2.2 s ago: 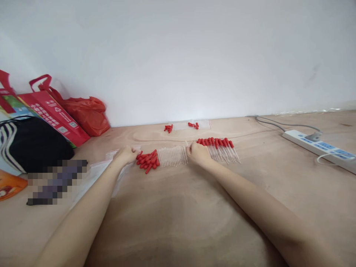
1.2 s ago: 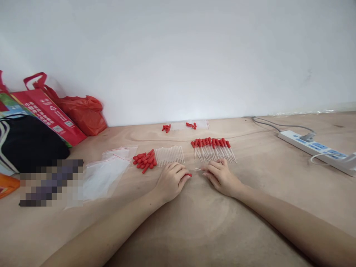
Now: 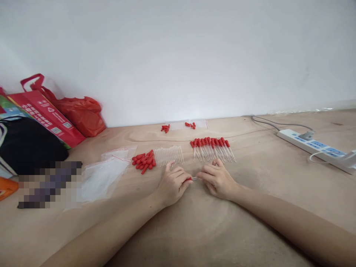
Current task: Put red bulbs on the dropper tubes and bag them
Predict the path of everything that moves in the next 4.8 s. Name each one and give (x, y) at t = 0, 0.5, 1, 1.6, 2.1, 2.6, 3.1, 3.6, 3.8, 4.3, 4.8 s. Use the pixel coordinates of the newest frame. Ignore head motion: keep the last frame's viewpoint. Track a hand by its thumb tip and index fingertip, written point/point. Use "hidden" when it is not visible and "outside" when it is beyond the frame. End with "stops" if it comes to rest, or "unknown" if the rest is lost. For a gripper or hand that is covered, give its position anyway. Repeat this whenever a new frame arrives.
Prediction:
red rubber bulb: (189, 180) (188, 178) (198, 144) (196, 141) hidden hidden hidden hidden hidden hidden hidden
clear glass dropper tube: (196, 178) (194, 178) (202, 151) (198, 149) hidden hidden hidden hidden hidden hidden hidden
red rubber bulb: hidden hidden hidden hidden hidden hidden hidden (142, 156) (148, 154) (165, 163) (189, 174)
clear glass dropper tube: hidden hidden hidden hidden hidden hidden (180, 155) (188, 152) (198, 165) (202, 165) (198, 173)
left hand: (191, 180)/(191, 182) (191, 178)/(190, 181) (179, 169)/(177, 162) (181, 172)/(180, 167) (180, 172)/(180, 167) (144, 151)/(141, 152) (143, 153)/(141, 158) (145, 151)/(142, 154) (149, 153)/(145, 155) unknown
right hand: (204, 177)/(197, 179) (196, 178)/(194, 180) (202, 151)/(200, 148) (197, 149)/(197, 145) (194, 150)/(194, 146) (188, 152)/(189, 148) (179, 152)/(183, 152) (191, 155)/(192, 157) (202, 167)/(203, 169) (207, 169)/(201, 167) (203, 175)/(200, 175)

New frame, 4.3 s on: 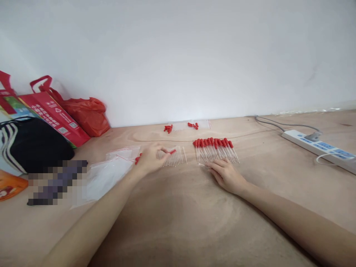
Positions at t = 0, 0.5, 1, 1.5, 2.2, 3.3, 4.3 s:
red rubber bulb: (168, 163) (192, 175) (193, 175) (192, 180) (193, 171) hidden hidden
clear glass dropper tube: (205, 165) (201, 173) (200, 175) (200, 178) (203, 172) hidden hidden
clear glass dropper tube: hidden hidden hidden hidden hidden (183, 154) (212, 161)
right hand: (210, 170)/(204, 167) (206, 175)/(203, 175) (206, 176)/(201, 176) (204, 179)/(201, 180) (208, 172)/(203, 174) (185, 151)/(189, 150) (217, 166)/(213, 166)

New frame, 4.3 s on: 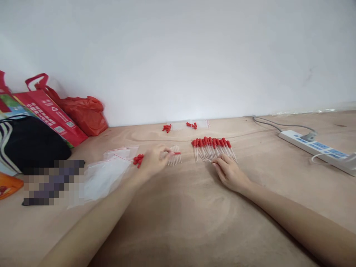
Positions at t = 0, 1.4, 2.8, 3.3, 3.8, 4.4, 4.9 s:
red rubber bulb: (177, 153) (192, 173) (224, 141) hidden hidden hidden hidden
clear glass dropper tube: (210, 161) (199, 174) (228, 152) hidden hidden hidden hidden
red rubber bulb: hidden hidden hidden hidden (147, 153) (165, 153) (189, 172)
clear glass dropper tube: hidden hidden hidden hidden (179, 153) (186, 145) (209, 161)
left hand: (170, 153)/(170, 154) (193, 174)/(194, 176) (187, 176)/(189, 171) (177, 162)/(176, 165) (155, 154)/(151, 156) (165, 147)/(166, 146) (188, 171)/(189, 170)
right hand: (215, 165)/(211, 166) (206, 175)/(201, 174) (222, 145)/(220, 144) (209, 146)/(209, 147) (180, 153)/(183, 151) (188, 150)/(189, 152) (213, 166)/(206, 162)

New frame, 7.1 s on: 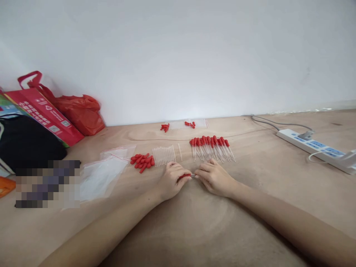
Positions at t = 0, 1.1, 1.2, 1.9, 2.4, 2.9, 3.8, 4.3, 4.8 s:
red rubber bulb: (187, 176) (203, 139) hidden hidden hidden hidden hidden hidden hidden
clear glass dropper tube: (195, 176) (205, 150) hidden hidden hidden hidden hidden hidden hidden
red rubber bulb: hidden hidden hidden (133, 153) (161, 156) (184, 172) (186, 170) (188, 175) (186, 177)
clear glass dropper tube: (180, 152) (180, 152) (180, 152) (178, 151) (201, 157) (203, 163) (195, 169) (195, 174) (193, 177)
left hand: (190, 177)/(191, 178) (183, 175)/(183, 173) (181, 168)/(180, 168) (141, 154)/(133, 159) (161, 156)/(158, 159) (184, 173)/(188, 171) (187, 170)/(189, 172) (188, 175)/(189, 177) (189, 178)/(190, 180)
right hand: (197, 177)/(195, 178) (203, 146)/(204, 143) (197, 144)/(198, 143) (177, 150)/(179, 154) (204, 160)/(206, 163) (209, 167)/(203, 165) (201, 171)/(198, 173) (200, 175)/(197, 176) (197, 176)/(196, 179)

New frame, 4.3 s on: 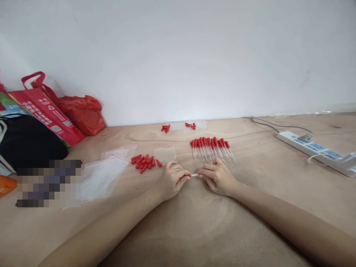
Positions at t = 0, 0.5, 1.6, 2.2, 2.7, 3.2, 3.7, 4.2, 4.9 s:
red rubber bulb: (189, 176) (187, 178) (214, 140) hidden hidden hidden hidden hidden hidden
clear glass dropper tube: (196, 175) (194, 178) (216, 151) hidden hidden hidden hidden hidden hidden
red rubber bulb: (159, 163) (159, 163) (159, 163) (159, 163) (170, 168) (183, 174) (183, 171) (185, 176) (186, 175)
clear glass dropper tube: hidden hidden hidden (175, 154) (174, 151) (199, 165) (193, 171) (193, 175) (192, 175)
left hand: (189, 176)/(190, 178) (190, 179)/(191, 181) (185, 176)/(187, 175) (166, 164)/(160, 162) (170, 170)/(172, 165) (184, 173)/(185, 175) (186, 173)/(186, 174) (187, 176)/(188, 180) (187, 177)/(188, 180)
right hand: (201, 176)/(198, 177) (198, 177)/(197, 180) (213, 145)/(214, 143) (178, 150)/(180, 153) (173, 149)/(176, 153) (209, 169)/(199, 166) (200, 173)/(194, 173) (201, 175)/(193, 174) (193, 178)/(194, 181)

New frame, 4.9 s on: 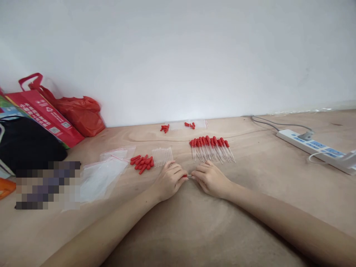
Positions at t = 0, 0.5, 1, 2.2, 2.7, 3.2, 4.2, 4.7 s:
red rubber bulb: (185, 176) (187, 141) (187, 142) (176, 145) stops
clear glass dropper tube: (191, 176) (189, 150) hidden (183, 154) stops
red rubber bulb: hidden hidden (133, 152) (169, 158) (184, 171) (184, 172) (186, 179) (187, 144)
clear glass dropper tube: hidden hidden hidden (187, 148) (195, 169) (192, 172) (192, 179) (192, 151)
left hand: (187, 178)/(187, 180) (157, 161)/(159, 153) (141, 154)/(139, 156) (169, 159)/(173, 158) (185, 174)/(187, 173) (187, 174)/(188, 175) (189, 180)/(189, 182) (147, 152)/(145, 152)
right hand: (192, 179)/(193, 181) (189, 149)/(189, 144) (188, 150)/(187, 147) (190, 151)/(189, 152) (202, 172)/(194, 168) (198, 175)/(192, 173) (194, 179)/(194, 181) (190, 150)/(191, 148)

